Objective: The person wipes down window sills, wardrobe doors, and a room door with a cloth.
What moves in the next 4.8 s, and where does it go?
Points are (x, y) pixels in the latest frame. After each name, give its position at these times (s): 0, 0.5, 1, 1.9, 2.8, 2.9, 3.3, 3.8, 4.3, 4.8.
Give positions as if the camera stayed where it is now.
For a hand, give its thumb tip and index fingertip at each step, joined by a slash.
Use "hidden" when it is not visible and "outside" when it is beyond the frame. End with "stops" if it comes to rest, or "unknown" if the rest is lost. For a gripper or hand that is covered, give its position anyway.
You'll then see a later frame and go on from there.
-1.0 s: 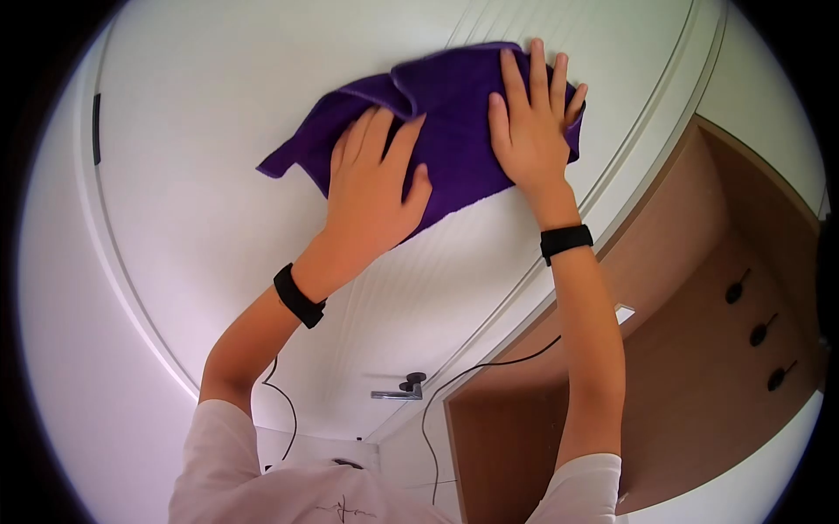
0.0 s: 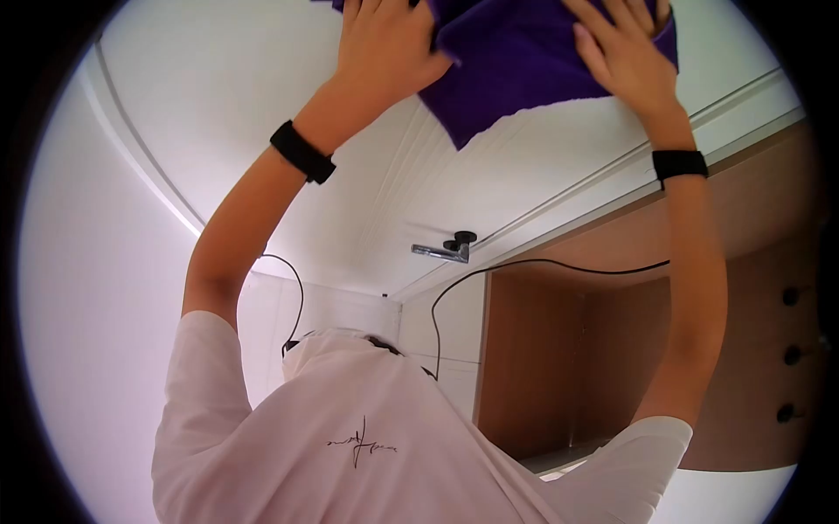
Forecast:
purple cloth: (511, 59) (566, 138) (515, 356) (518, 356) (472, 415) (463, 431) (422, 511) outside outside outside
left hand: (456, 39)/outside (563, 141)/(572, 114) (503, 335)/(516, 326) (509, 356)/(530, 345) (464, 408)/(464, 404) (461, 430)/(458, 423) (427, 511)/(423, 506) outside outside outside
right hand: (587, 25)/outside (572, 150)/(614, 135) (511, 374)/(545, 380) (503, 360)/(521, 368) (452, 415)/(457, 416) (444, 431)/(448, 431) (413, 506)/(413, 506) outside outside outside

